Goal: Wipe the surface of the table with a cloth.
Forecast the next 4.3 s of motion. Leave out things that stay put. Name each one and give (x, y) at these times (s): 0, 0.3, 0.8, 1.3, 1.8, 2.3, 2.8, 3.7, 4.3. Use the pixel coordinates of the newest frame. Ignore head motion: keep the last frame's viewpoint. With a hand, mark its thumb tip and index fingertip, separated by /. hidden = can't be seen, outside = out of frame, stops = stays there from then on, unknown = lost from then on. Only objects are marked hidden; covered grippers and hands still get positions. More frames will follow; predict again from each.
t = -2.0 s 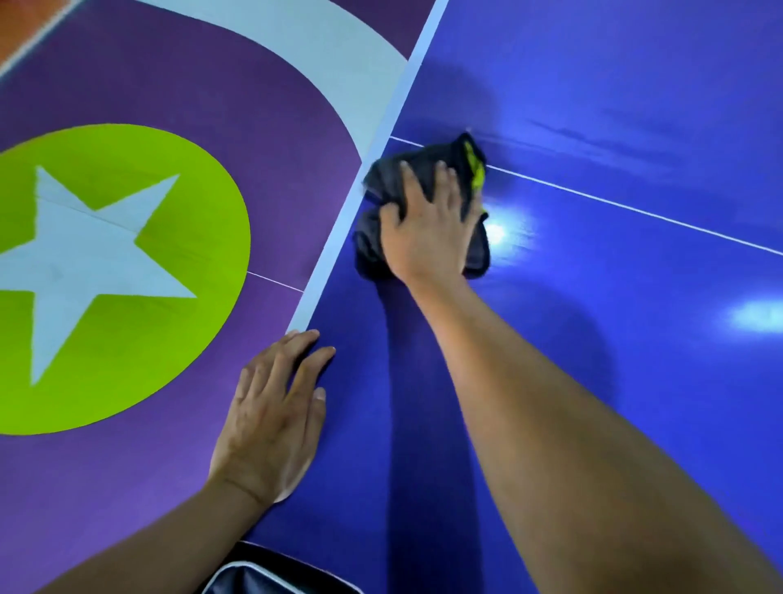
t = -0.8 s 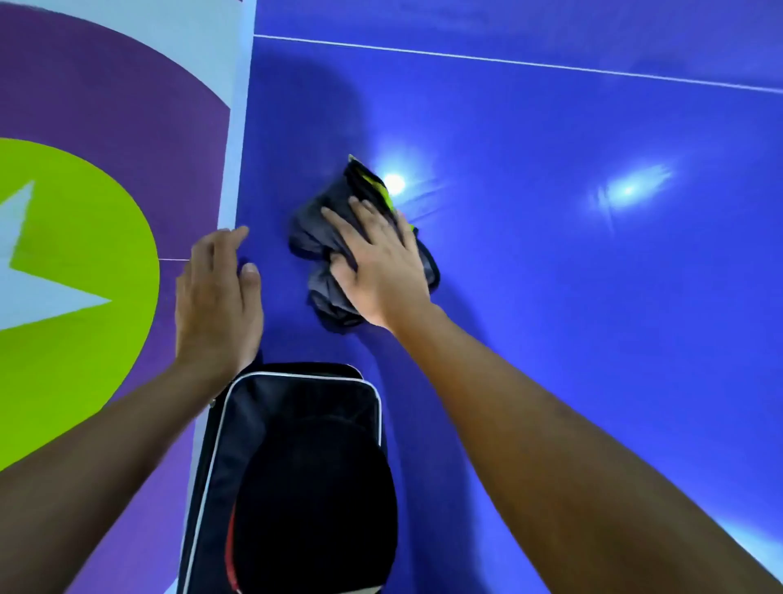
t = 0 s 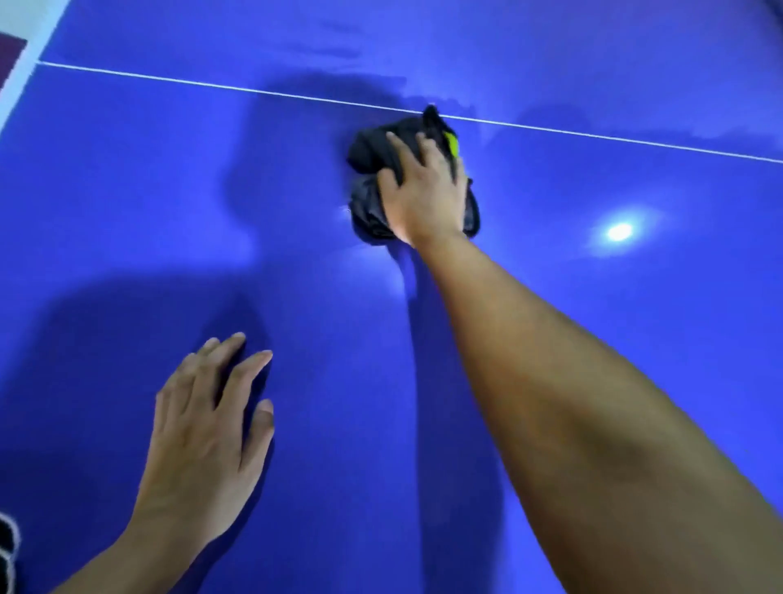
dark grey cloth: (411, 178) (608, 198) (277, 205) (624, 267) (208, 339) (618, 408) (194, 415) (393, 558) outside
left hand: (263, 405)/(261, 363) (282, 398)/(267, 357) (274, 398)/(265, 357) (270, 400)/(264, 360) outside outside outside outside outside
right hand: (388, 172)/(395, 137) (597, 185)/(615, 168) (246, 222)/(240, 184) (600, 256)/(624, 232) (171, 367)/(170, 307) (591, 401)/(626, 369) (150, 442)/(154, 376) (355, 582)/(386, 497) outside

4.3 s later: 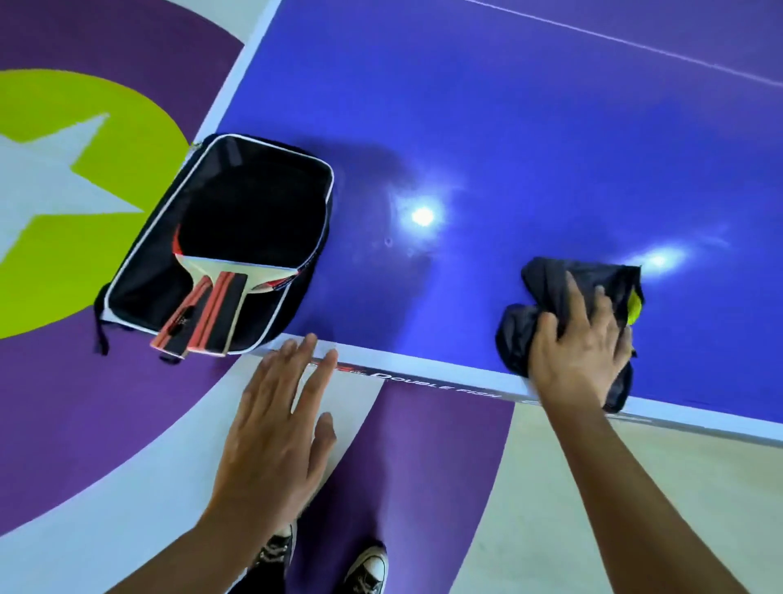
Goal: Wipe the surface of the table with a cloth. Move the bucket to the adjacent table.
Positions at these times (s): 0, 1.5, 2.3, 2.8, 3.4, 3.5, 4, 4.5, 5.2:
dark grey cloth: (573, 325) (405, 357) outside outside outside outside outside outside outside
left hand: (320, 415)/(325, 351) (271, 531)/(282, 499) outside outside outside outside outside outside outside
right hand: (550, 318)/(567, 282) (377, 371)/(381, 337) outside outside outside outside outside outside outside

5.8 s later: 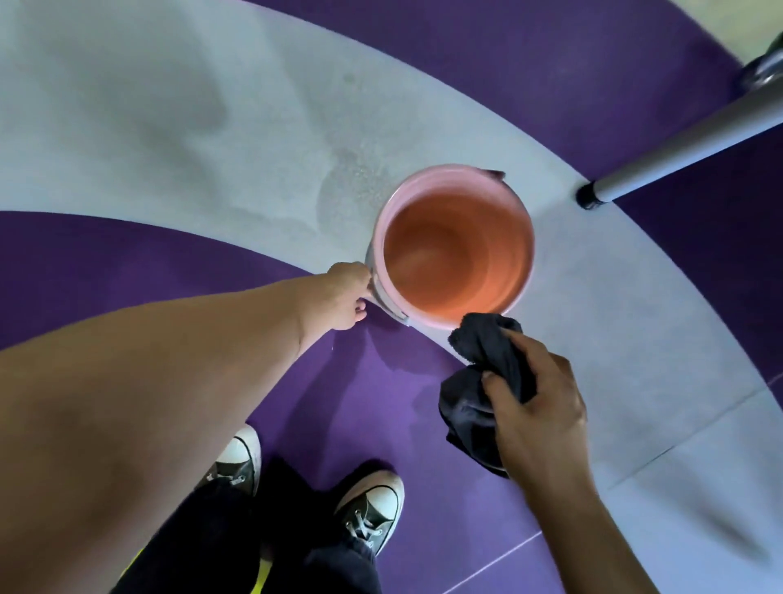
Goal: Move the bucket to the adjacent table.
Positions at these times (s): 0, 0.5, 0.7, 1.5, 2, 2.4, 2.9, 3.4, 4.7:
dark grey cloth: (487, 389) (556, 430) (679, 500) hidden hidden hidden hidden hidden hidden
pink bucket with grey handle: (453, 247) (471, 240) (468, 243) hidden hidden hidden hidden hidden hidden
left hand: (365, 282)/(373, 284) (442, 221)/(446, 206) (490, 244)/(477, 226) unknown
right hand: (493, 378)/(501, 330) (548, 409)/(563, 349) (634, 470)/(644, 386) unknown

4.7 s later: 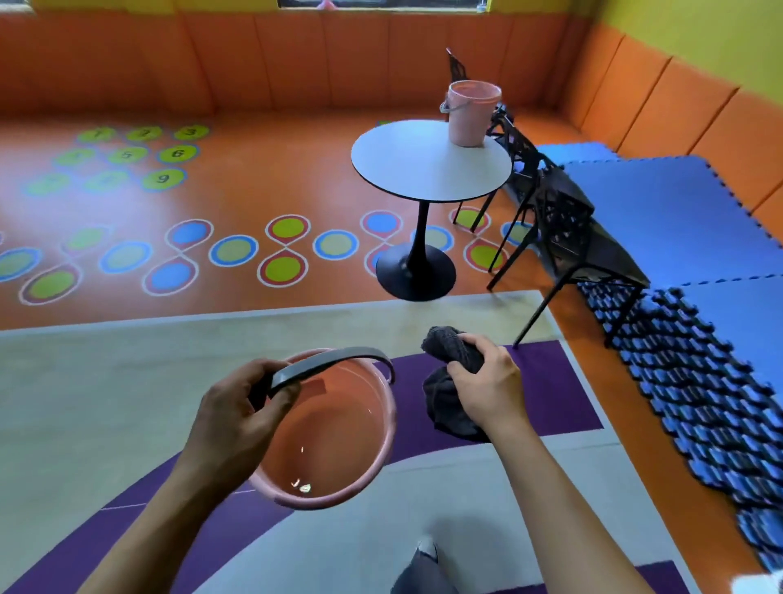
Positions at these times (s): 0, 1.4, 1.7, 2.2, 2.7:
dark grey cloth: (458, 382) (446, 130) (443, 128) (440, 138) (434, 139)
pink bucket with grey handle: (322, 429) (393, 109) (401, 101) (399, 107) (397, 107)
left hand: (294, 391)/(299, 382) (387, 81)/(388, 77) (394, 76)/(394, 74) (391, 78)/(391, 77) (384, 90)/(380, 76)
right hand: (452, 362)/(458, 337) (445, 137)/(449, 132) (441, 135)/(443, 131) (436, 144)/(438, 141) (436, 122)/(440, 116)

